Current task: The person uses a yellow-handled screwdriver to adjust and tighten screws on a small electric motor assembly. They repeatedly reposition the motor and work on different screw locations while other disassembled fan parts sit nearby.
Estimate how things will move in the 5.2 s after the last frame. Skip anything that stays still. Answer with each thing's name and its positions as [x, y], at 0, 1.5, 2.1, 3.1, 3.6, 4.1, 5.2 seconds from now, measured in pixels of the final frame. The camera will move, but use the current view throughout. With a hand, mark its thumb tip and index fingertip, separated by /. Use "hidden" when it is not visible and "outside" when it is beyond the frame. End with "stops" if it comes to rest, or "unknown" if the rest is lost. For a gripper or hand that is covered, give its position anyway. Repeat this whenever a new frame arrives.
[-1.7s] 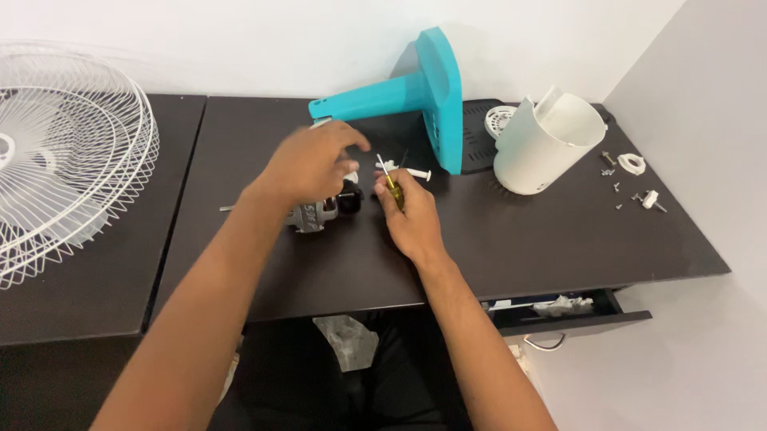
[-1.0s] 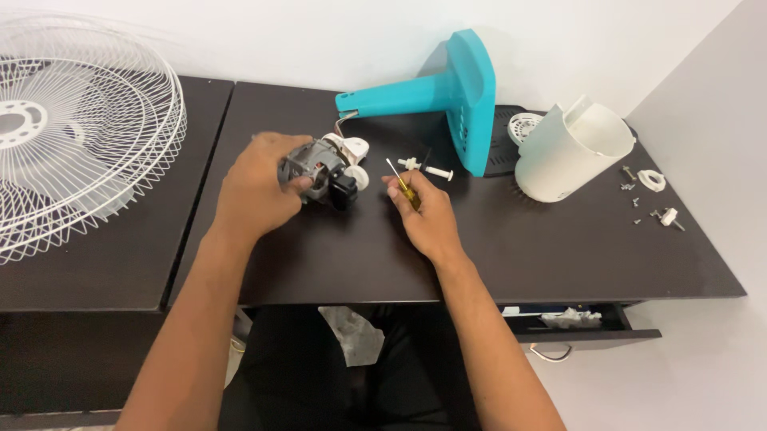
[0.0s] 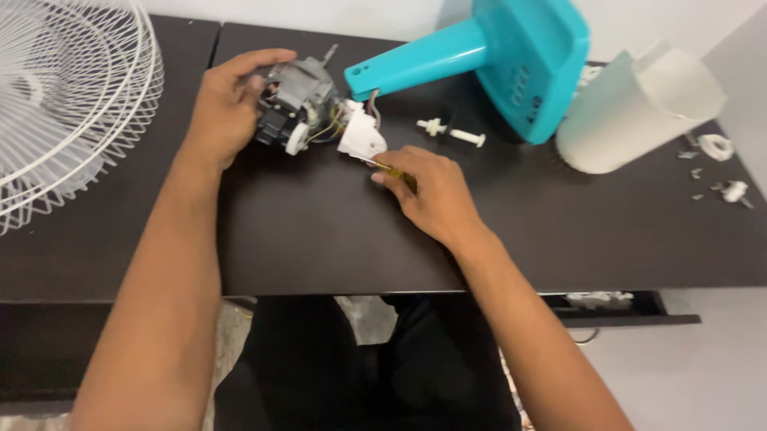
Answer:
yellow-handled screwdriver: [386, 169] [349, 157] [355, 151] [395, 124] [352, 156] [346, 157] [351, 151]
left hand: [266, 79]/[292, 57] [292, 160]/[300, 57] [291, 165]/[301, 63] [296, 171]/[294, 48] [302, 120]/[289, 50] [300, 166]/[307, 111] [301, 163]/[310, 115]
right hand: [377, 179]/[376, 159] [329, 160]/[340, 158] [337, 152]/[349, 144] [378, 113]/[390, 124] [339, 156]/[342, 151] [336, 157]/[332, 158] [340, 153]/[339, 140]

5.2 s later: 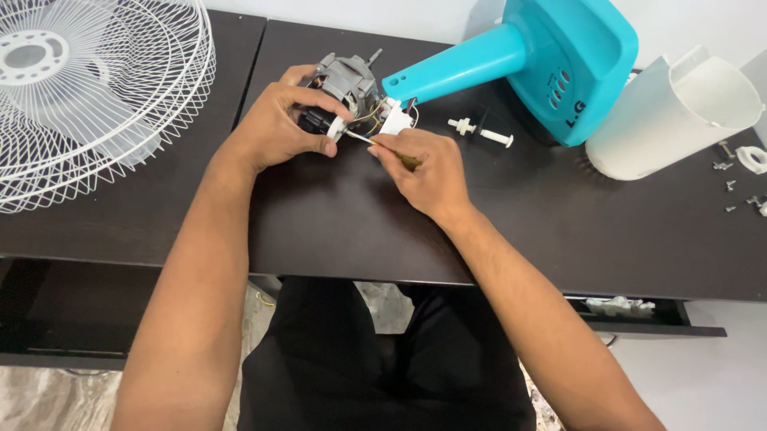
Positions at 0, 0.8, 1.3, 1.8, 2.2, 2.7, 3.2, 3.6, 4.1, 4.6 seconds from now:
grey electric fan motor assembly: [339, 93] [341, 91] [343, 93] [344, 91] [345, 93] [344, 94] [348, 91] [351, 88] stops
yellow-handled screwdriver: [386, 148] [387, 147] [386, 144] [392, 148] [392, 148] [387, 147] [389, 147] [392, 143] [404, 137] [423, 126]
left hand: [335, 159]/[347, 112] [332, 159]/[351, 118] [333, 152]/[348, 116] [338, 154]/[348, 117] [341, 153]/[349, 115] [341, 152]/[351, 116] [340, 156]/[352, 107] [345, 149]/[355, 105] [354, 139]/[359, 98] [353, 145]/[360, 102]
right hand: [375, 150]/[376, 137] [379, 146]/[382, 150] [376, 143]/[373, 141] [381, 142]/[384, 143] [380, 144]/[383, 144] [377, 148]/[384, 139] [375, 147]/[385, 133] [378, 141]/[387, 133] [388, 128]/[399, 130] [416, 123]/[416, 109]

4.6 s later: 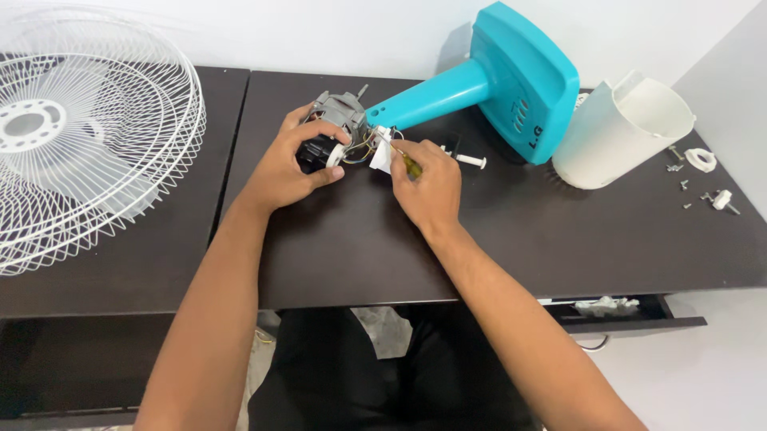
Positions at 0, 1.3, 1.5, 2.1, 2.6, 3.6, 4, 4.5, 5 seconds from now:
yellow-handled screwdriver: [401, 156] [398, 158] [396, 160] [381, 167] [373, 176] [376, 173] [376, 173] [376, 175] [378, 166]
left hand: [341, 178]/[344, 140] [345, 186]/[330, 97] [346, 189]/[329, 106] [345, 184]/[330, 100] [334, 176]/[323, 93] [337, 160]/[324, 95] stops
right hand: [395, 154]/[394, 141] [387, 150]/[392, 153] [385, 153]/[389, 156] [375, 164]/[379, 165] [365, 175]/[368, 171] [369, 171]/[370, 172] [365, 177]/[370, 166] [371, 180]/[371, 166] [367, 168]/[373, 166]

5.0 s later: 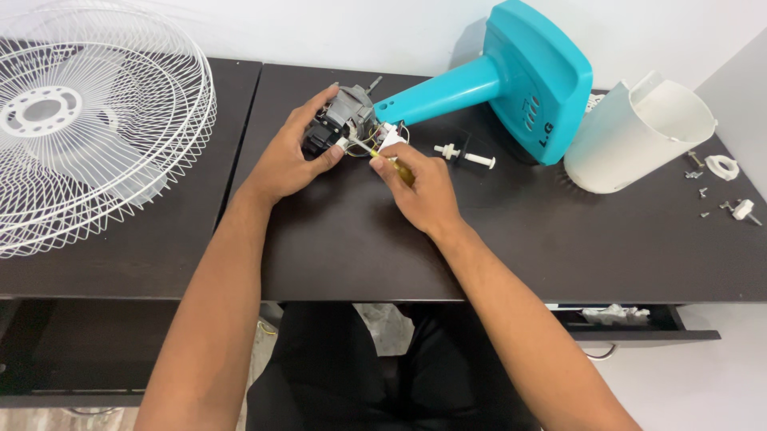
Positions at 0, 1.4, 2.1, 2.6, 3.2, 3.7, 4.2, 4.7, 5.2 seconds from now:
yellow-handled screwdriver: [386, 160] [383, 166] [383, 167] [383, 166] [381, 170] [382, 170] [382, 172] [375, 182] [380, 172]
right hand: [374, 162]/[381, 160] [378, 172]/[378, 159] [379, 164]/[382, 160] [375, 173]/[374, 159] [374, 175]/[377, 165] [380, 176]/[369, 158] [371, 179]/[375, 157] [363, 190]/[366, 174] [382, 164]/[380, 166]

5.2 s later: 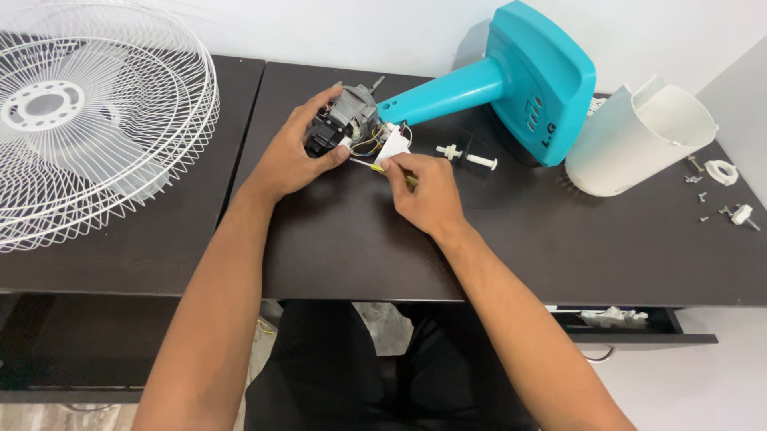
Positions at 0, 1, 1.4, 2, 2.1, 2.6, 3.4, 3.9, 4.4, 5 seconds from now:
yellow-handled screwdriver: [383, 170] [386, 168] [385, 165] [388, 166] [387, 165] [387, 166] [386, 167] [385, 169] [388, 161] [364, 157]
left hand: [351, 154]/[337, 89] [352, 152]/[337, 88] [351, 153]/[337, 87] [352, 154]/[338, 87] [352, 154]/[337, 88] [352, 154]/[338, 86] [352, 155]/[337, 88] [354, 158]/[338, 88] [352, 165]/[338, 85] [352, 174]/[338, 88]
right hand: [385, 162]/[383, 164] [390, 156]/[390, 175] [388, 160]/[388, 163] [383, 165]/[387, 160] [382, 166]/[386, 160] [382, 172]/[384, 159] [379, 171]/[378, 160] [383, 175]/[377, 158] [384, 168]/[381, 158] [359, 162]/[361, 150]

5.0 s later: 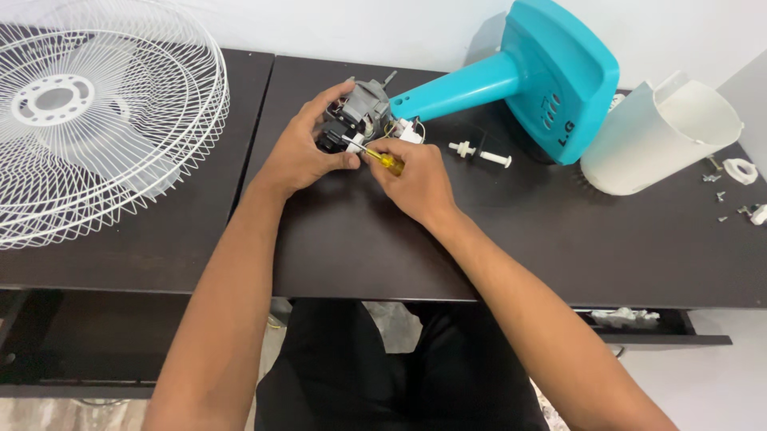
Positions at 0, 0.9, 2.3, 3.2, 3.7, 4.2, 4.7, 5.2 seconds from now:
yellow-handled screwdriver: [376, 156] [382, 156] [383, 150] [373, 161] [379, 157] [362, 166] [381, 159] [380, 157]

